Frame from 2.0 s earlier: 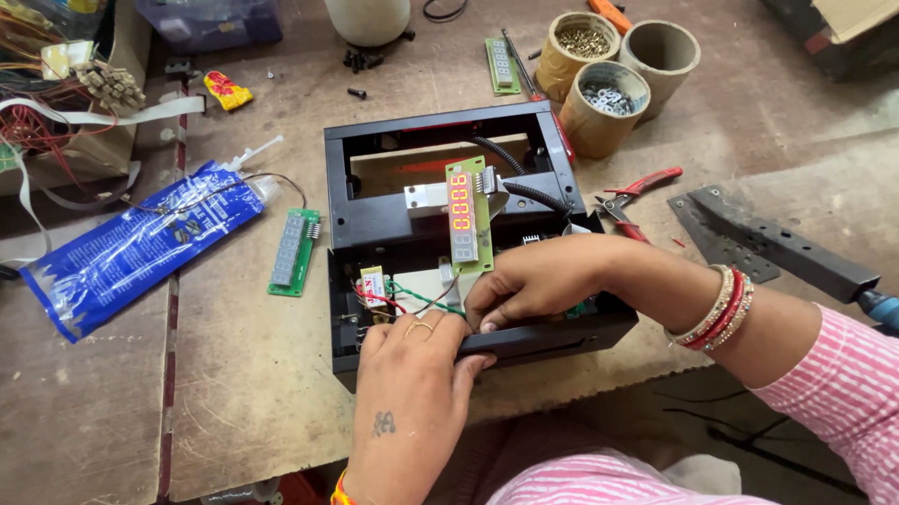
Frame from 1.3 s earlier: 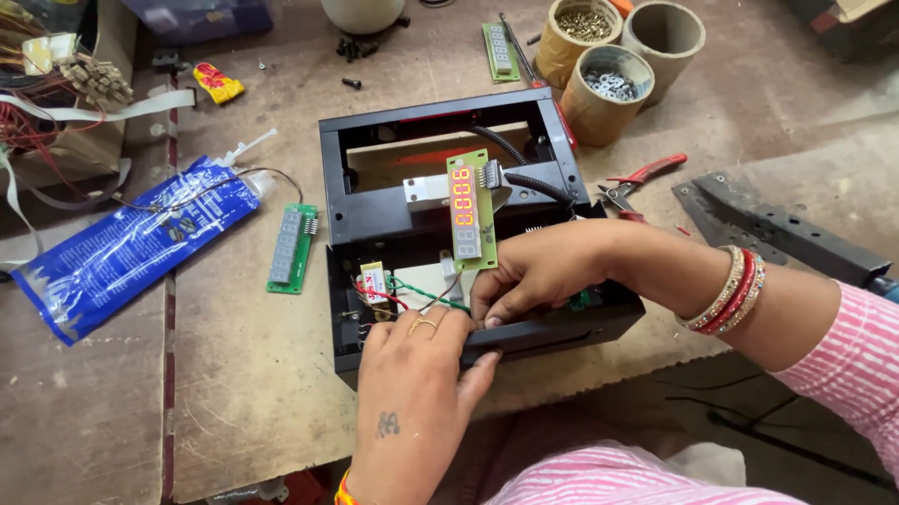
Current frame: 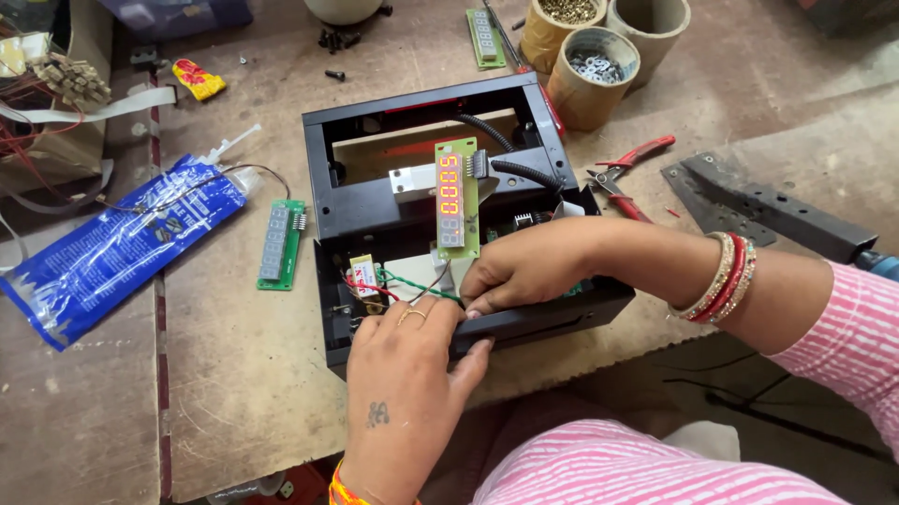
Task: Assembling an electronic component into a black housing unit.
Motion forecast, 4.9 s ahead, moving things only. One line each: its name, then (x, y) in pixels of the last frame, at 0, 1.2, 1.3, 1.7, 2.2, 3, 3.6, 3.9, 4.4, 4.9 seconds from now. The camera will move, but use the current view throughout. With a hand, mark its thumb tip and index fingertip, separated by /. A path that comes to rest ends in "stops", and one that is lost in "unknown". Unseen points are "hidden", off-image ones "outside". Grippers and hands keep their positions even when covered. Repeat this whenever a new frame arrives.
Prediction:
black metal housing: (451, 227) (456, 227) (456, 227) (459, 228) (457, 229) (440, 226) (452, 218) (422, 226) (446, 225) (447, 230)
left hand: (487, 346)/(456, 326) (488, 347)/(454, 330) (489, 347)/(456, 327) (491, 348)/(457, 332) (488, 345)/(455, 325) (485, 337)/(469, 301) (489, 324)/(469, 289) (545, 309)/(515, 295) (554, 337)/(520, 314) (558, 341)/(524, 315)
right hand: (473, 323)/(488, 323) (472, 306)/(447, 296) (473, 304)/(450, 287) (471, 310)/(443, 295) (468, 309)/(439, 291) outside (560, 22)/(562, 12) (533, 80)/(518, 67) (564, 298)/(542, 297) (564, 302)/(545, 307)

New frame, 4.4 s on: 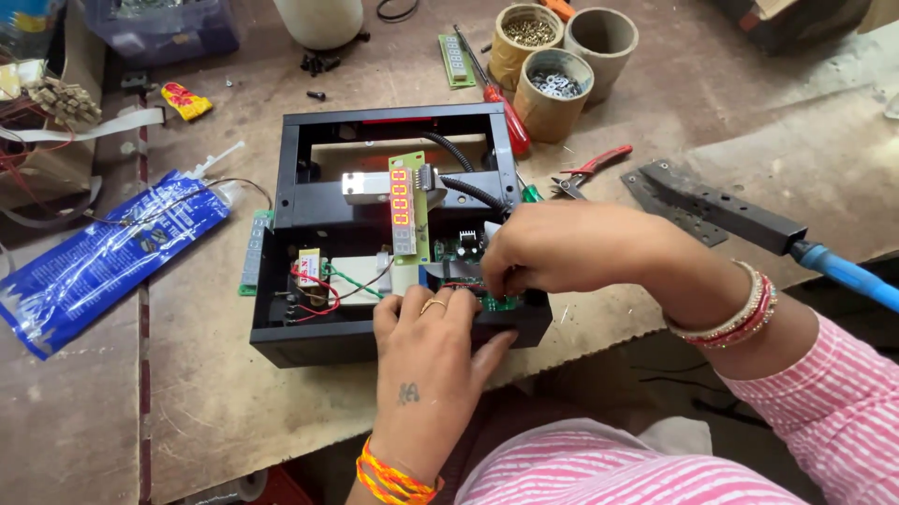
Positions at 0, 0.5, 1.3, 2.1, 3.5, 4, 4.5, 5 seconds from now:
black metal housing: (400, 231) (401, 236) (381, 248) (401, 235) (396, 227) (387, 221) (381, 220) (391, 237)
left hand: (508, 335)/(473, 313) (512, 338)/(477, 314) (500, 351)/(463, 333) (510, 346)/(476, 322) (504, 336)/(466, 314) (498, 329)/(463, 308) (493, 330)/(456, 307) (505, 334)/(464, 315)
right hand: (516, 297)/(497, 298) (519, 302)/(502, 308) (514, 318)/(507, 315) (523, 316)/(493, 316) (518, 313)/(481, 304) (496, 299)/(482, 294) (513, 294)/(509, 289) (517, 308)/(512, 302)

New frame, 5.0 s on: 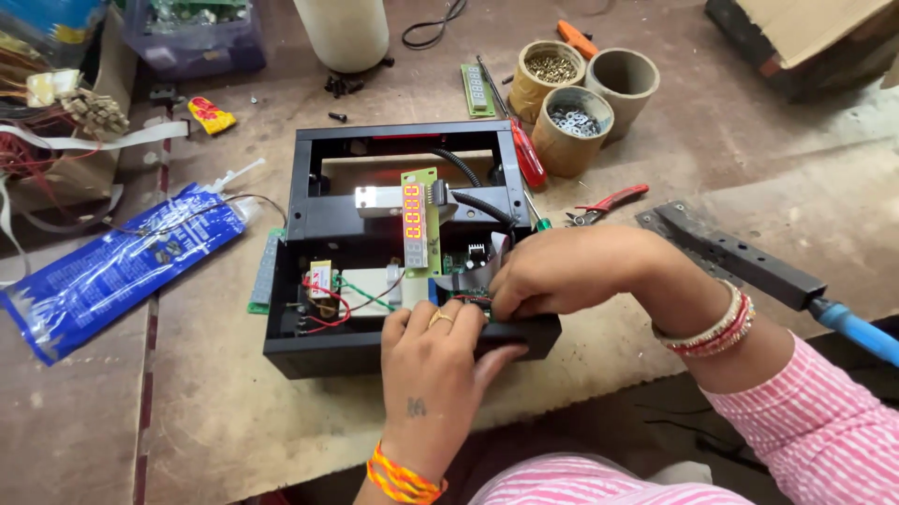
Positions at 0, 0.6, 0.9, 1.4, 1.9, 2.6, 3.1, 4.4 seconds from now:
black metal housing: (410, 245) (411, 254) (410, 253) (434, 251) (428, 258) (430, 260) (424, 251) (424, 251)
lit red LED display board: (420, 223) (420, 223) (420, 223) (420, 223) (420, 223) (420, 223) (429, 225) (484, 295)
left hand: (519, 349)/(479, 327) (526, 351)/(481, 331) (528, 341)/(484, 318) (454, 359)/(429, 338) (455, 360)/(424, 343) (454, 361)/(424, 339) (424, 246)/(394, 247) (437, 311)/(432, 293)
right hand: (531, 323)/(527, 317) (540, 319)/(517, 321) (540, 320)/(506, 320) (465, 304)/(438, 296) (456, 343)/(442, 340) (456, 341)/(441, 341) (523, 275)/(500, 278) (524, 294)/(509, 272)

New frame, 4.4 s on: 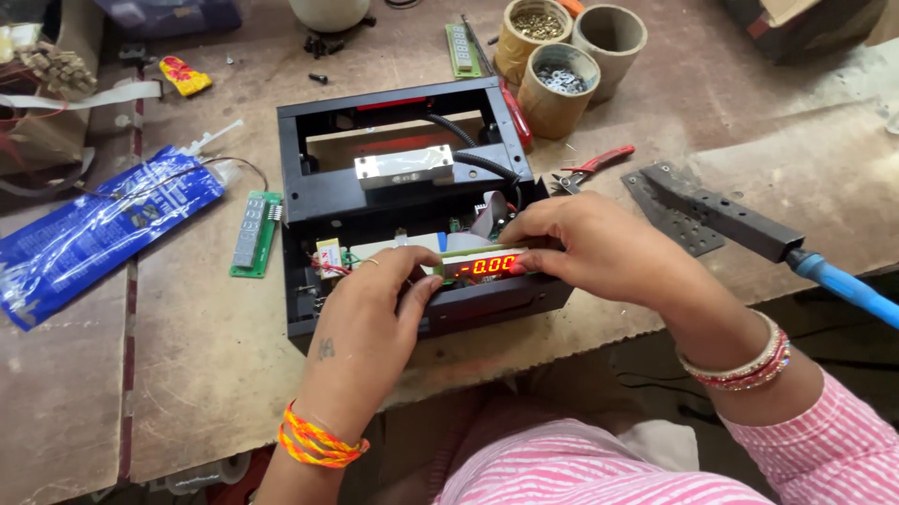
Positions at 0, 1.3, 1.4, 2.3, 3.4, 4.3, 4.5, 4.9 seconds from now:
black metal housing: (417, 213) (422, 220) (422, 219) (424, 223) (427, 232) (417, 225) (414, 225) (410, 214)
lit red LED display board: (480, 265) (490, 310) (492, 310) (515, 313) (539, 308) (520, 293) (520, 295) (515, 282)
left hand: (434, 279)/(428, 262) (449, 326)/(442, 297) (449, 326)/(442, 298) (469, 328)/(461, 305) (512, 315)/(481, 298) (538, 302)/(503, 290) (540, 303)/(510, 285) (537, 300)/(503, 281)
right hand: (522, 263)/(506, 242) (537, 282)/(515, 283) (536, 281)/(516, 282) (573, 292)/(528, 281) (571, 309)/(537, 280) (583, 17)/(582, 7) (529, 24)/(532, 14) (531, 36)/(532, 22)

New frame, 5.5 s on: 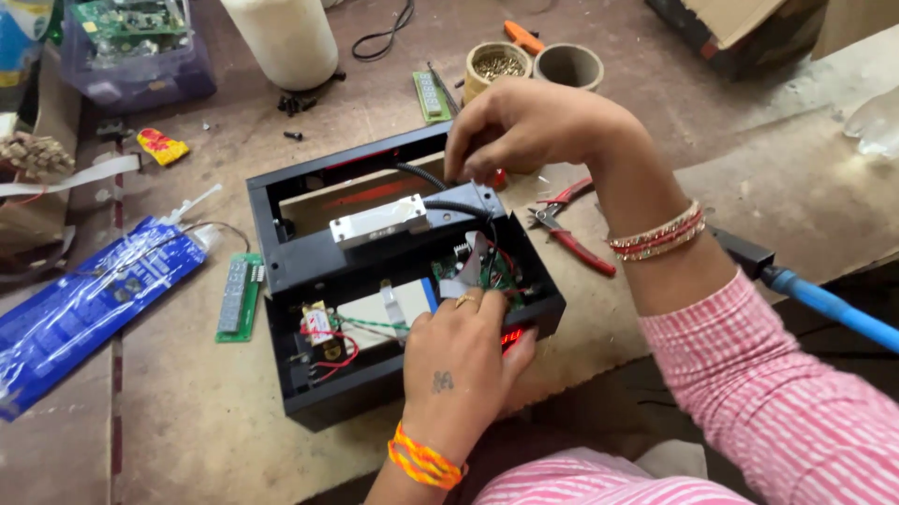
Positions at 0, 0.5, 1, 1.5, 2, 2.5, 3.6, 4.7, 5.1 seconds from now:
right hand: (466, 163)/(447, 157) (531, 279)/(513, 285) (534, 298)/(518, 296) (529, 293)/(515, 293) (532, 302)/(502, 290) (527, 295)/(516, 294) (533, 307)/(521, 300) stops

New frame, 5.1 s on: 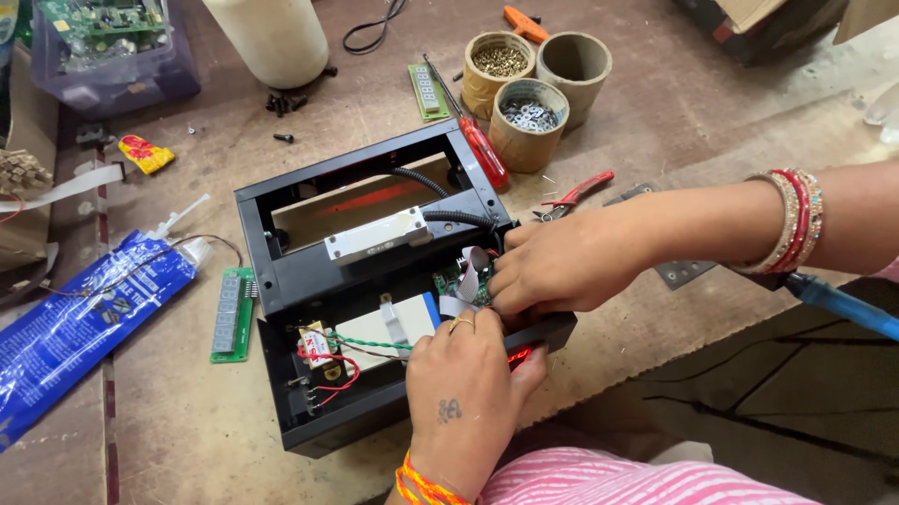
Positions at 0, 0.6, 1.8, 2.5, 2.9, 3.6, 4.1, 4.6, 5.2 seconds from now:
black metal housing: (395, 282) (392, 283) (391, 285) (396, 290) (396, 288) (395, 293) (403, 298) (407, 290) (408, 298)
lit red LED display board: (511, 356) (511, 355) (509, 360) (511, 359) (513, 359) (514, 363) (516, 368) (495, 377) (493, 388)
left hand: (538, 350)/(494, 343) (538, 348)/(494, 345) (538, 355)/(493, 345) (539, 354)/(495, 347) (541, 353)/(496, 345) (540, 356)/(497, 341) (548, 364)/(502, 342) (455, 402)/(432, 374) (446, 411)/(424, 391)
right hand: (543, 323)/(526, 318) (541, 326)/(528, 323) (545, 327)/(528, 325) (546, 325)/(531, 320) (544, 326)/(527, 323) (542, 328)/(529, 325) (546, 331)/(532, 327) (515, 71)/(508, 62) (466, 112)/(457, 99)

